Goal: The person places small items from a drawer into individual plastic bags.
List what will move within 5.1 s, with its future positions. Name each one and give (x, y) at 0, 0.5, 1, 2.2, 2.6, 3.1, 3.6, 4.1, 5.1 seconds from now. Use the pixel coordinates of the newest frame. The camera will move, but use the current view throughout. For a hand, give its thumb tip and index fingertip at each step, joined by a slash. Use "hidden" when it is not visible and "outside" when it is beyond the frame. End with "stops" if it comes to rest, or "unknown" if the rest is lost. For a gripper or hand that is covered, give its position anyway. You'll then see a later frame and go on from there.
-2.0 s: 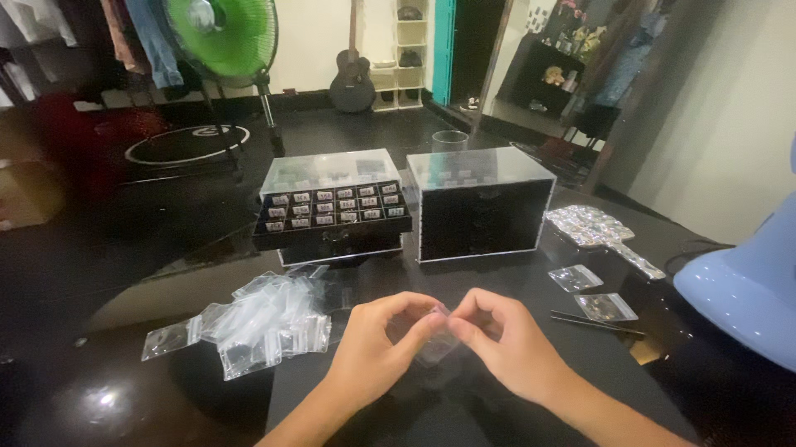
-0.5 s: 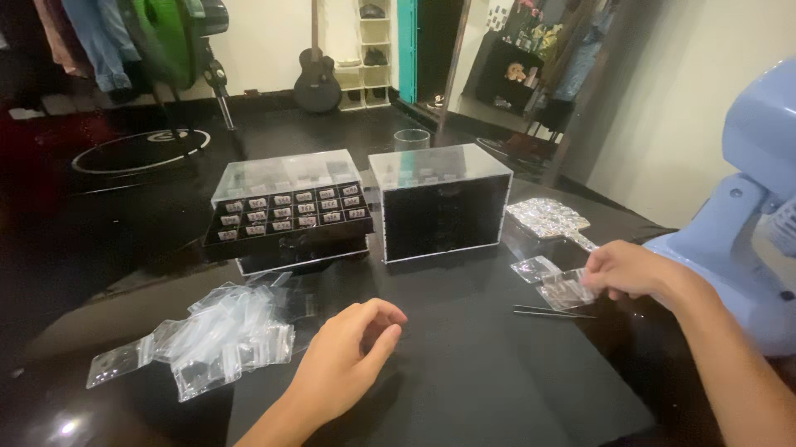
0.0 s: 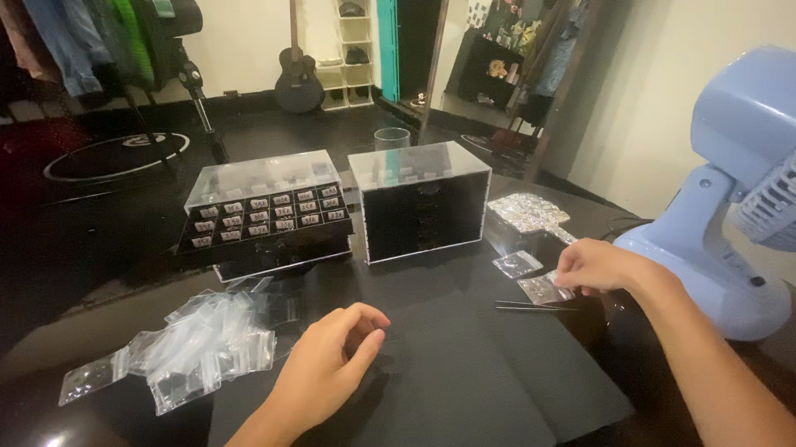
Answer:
small clear zip bag: hidden hidden hidden (228, 301) (334, 312) (377, 335) (382, 344) (390, 344) (381, 339)
left hand: (378, 337)/(386, 334) (373, 331)/(380, 333) (314, 291)/(305, 332) (233, 321)/(234, 293) (333, 306)/(343, 298) (379, 335)/(375, 318) (380, 336)/(388, 324) (360, 344)/(381, 347) (397, 341)/(391, 313)
right hand: (561, 284)/(567, 289) (560, 275)/(568, 285) (433, 200)/(433, 215) (324, 288)/(324, 295) (350, 308)/(336, 302) (402, 321)/(405, 329) (398, 333)/(388, 332) (391, 335)/(399, 323) (395, 331)/(400, 326)

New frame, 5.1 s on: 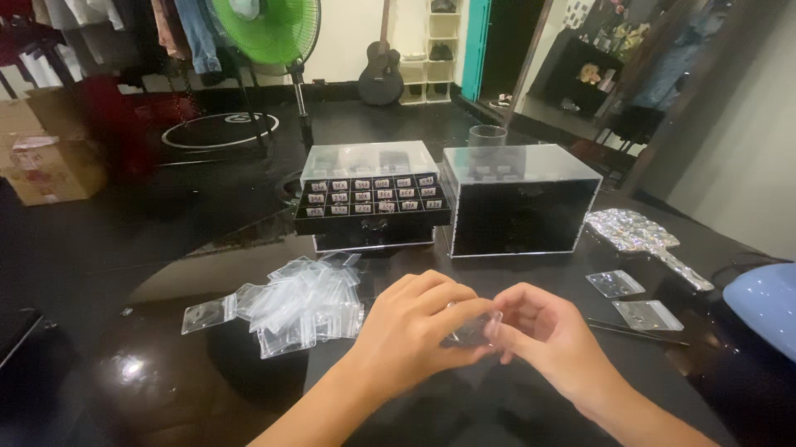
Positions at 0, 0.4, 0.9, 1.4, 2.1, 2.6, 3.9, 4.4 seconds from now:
small clear zip bag: (473, 330) (467, 321) (393, 244) (373, 258) (377, 259) (368, 254) (451, 295) (458, 316)
left hand: (492, 336)/(494, 306) (486, 327)/(478, 302) (411, 252)/(400, 230) (384, 265)/(376, 241) (393, 260)/(382, 248) (380, 250)/(388, 250) (442, 272)/(471, 292) (459, 289)/(459, 298)
right hand: (485, 326)/(489, 322) (487, 317)/(489, 324) (488, 267)/(480, 264) (398, 191)/(399, 195) (392, 196)/(395, 202) (396, 194)/(400, 200) (473, 278)/(473, 278) (471, 299)/(470, 304)

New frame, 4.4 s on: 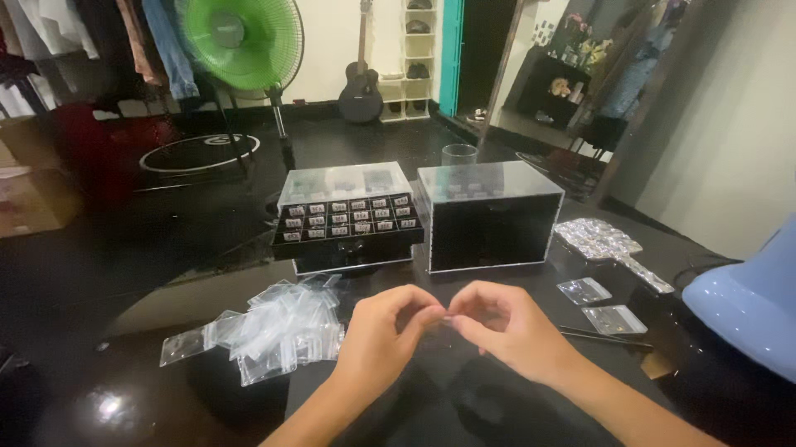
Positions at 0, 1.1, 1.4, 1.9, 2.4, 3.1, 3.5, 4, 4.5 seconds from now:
small clear zip bag: (438, 338) (450, 347) (449, 353) (449, 343) (453, 356) (452, 354) (456, 346) (455, 338) (470, 340)
left hand: (438, 310)/(439, 319) (445, 325)/(446, 331) (450, 332)/(452, 335) (437, 320)/(436, 335) (450, 332)/(444, 342) (452, 335)/(442, 341) (453, 319)/(443, 332) (438, 333)/(432, 341) (449, 347)/(452, 332)
right hand: (450, 319)/(449, 325) (464, 324)/(463, 332) (462, 330)/(462, 340) (464, 323)/(465, 329) (459, 332)/(456, 336) (462, 331)/(463, 340) (469, 321)/(475, 333) (466, 324)/(459, 329) (475, 322)/(478, 331)

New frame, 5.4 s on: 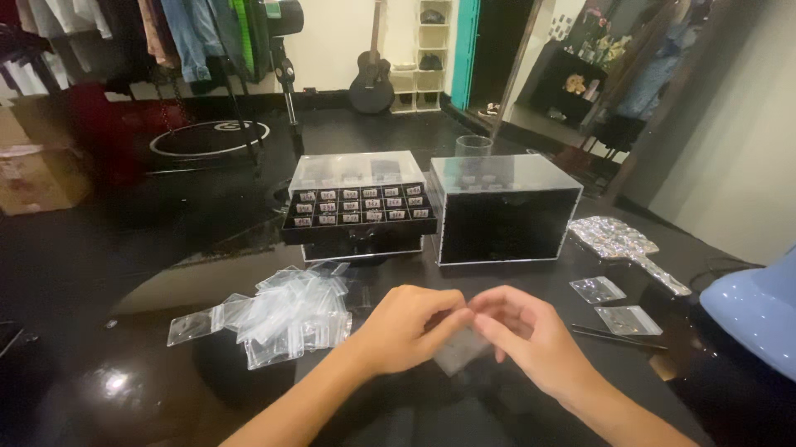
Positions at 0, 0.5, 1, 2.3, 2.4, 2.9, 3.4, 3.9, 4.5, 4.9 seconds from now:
small clear zip bag: (460, 346) (548, 278) (601, 288) (587, 293) stops
small clear zip bag: hidden hidden hidden hidden hidden (277, 302) (449, 319) (452, 307) (452, 328) (452, 335)
left hand: (468, 316)/(447, 331) (437, 313)/(404, 330) (444, 325)/(411, 341) (300, 276)/(266, 306) (297, 313)/(289, 297) (290, 316)/(291, 293) (437, 290)/(458, 290) (436, 301)/(447, 293) (458, 324)/(457, 324) (455, 327)/(470, 323)
right hand: (476, 319)/(469, 313) (565, 267)/(559, 265) (614, 276)/(615, 283) (584, 255)/(581, 256) (562, 266)/(558, 265) (504, 310)/(503, 315) (466, 334)/(467, 330) (483, 320)/(490, 301) (467, 335)/(458, 328) (473, 334)/(456, 340)

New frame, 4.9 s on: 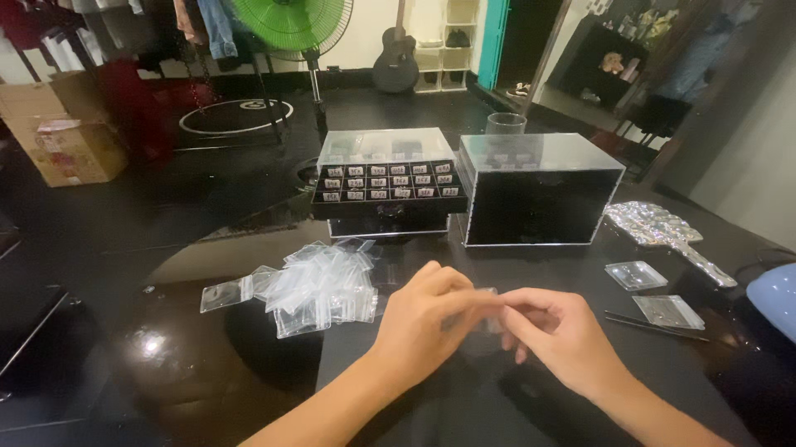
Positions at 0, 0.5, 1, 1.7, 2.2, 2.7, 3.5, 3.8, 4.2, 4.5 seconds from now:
small clear zip bag: (483, 313) (492, 332) (485, 324) (494, 327) (476, 315) (475, 326) (468, 311) (475, 322) (432, 286) (411, 278)
left hand: (487, 305)/(503, 302) (454, 321)/(490, 321) (489, 333)/(495, 292) (501, 324)/(491, 312) (485, 325)/(489, 291) (487, 323)/(492, 298) (486, 331)/(496, 297) (493, 340)/(506, 310) (450, 311)/(454, 278) (431, 288)/(427, 262)
right hand: (504, 313)/(486, 319) (498, 319)/(490, 332) (497, 321)/(499, 325) (496, 319)/(498, 328) (491, 319)/(480, 316) (489, 329)/(469, 322) (504, 342)/(474, 311) (499, 358)/(466, 327) (526, 284)/(499, 272) (456, 190)/(453, 190)

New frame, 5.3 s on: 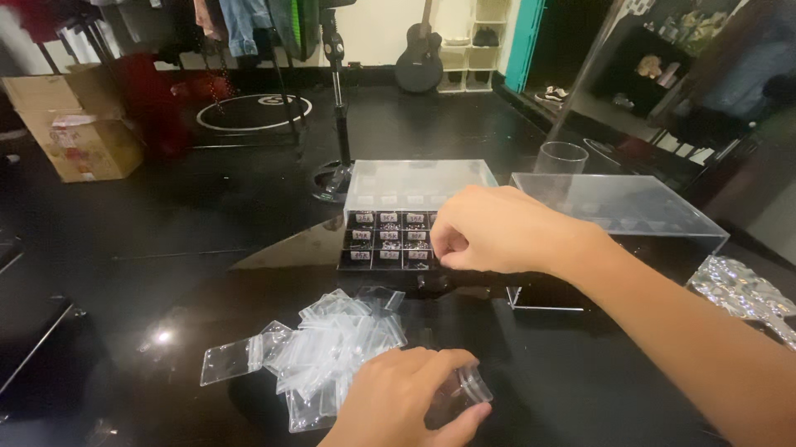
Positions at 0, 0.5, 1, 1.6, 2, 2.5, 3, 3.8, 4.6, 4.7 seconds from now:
small clear zip bag: (460, 392) (449, 381) (538, 424) (562, 443) outside outside outside outside stops
left hand: (485, 409)/(471, 372) (474, 393)/(466, 354) outside/(561, 418) (572, 429)/(573, 412) (570, 438)/(566, 442) outside outside outside outside outside
right hand: (457, 253)/(461, 270) (460, 258)/(469, 268) (573, 420)/(570, 432) (593, 429)/(582, 426) (588, 440)/(579, 440) outside outside outside outside outside

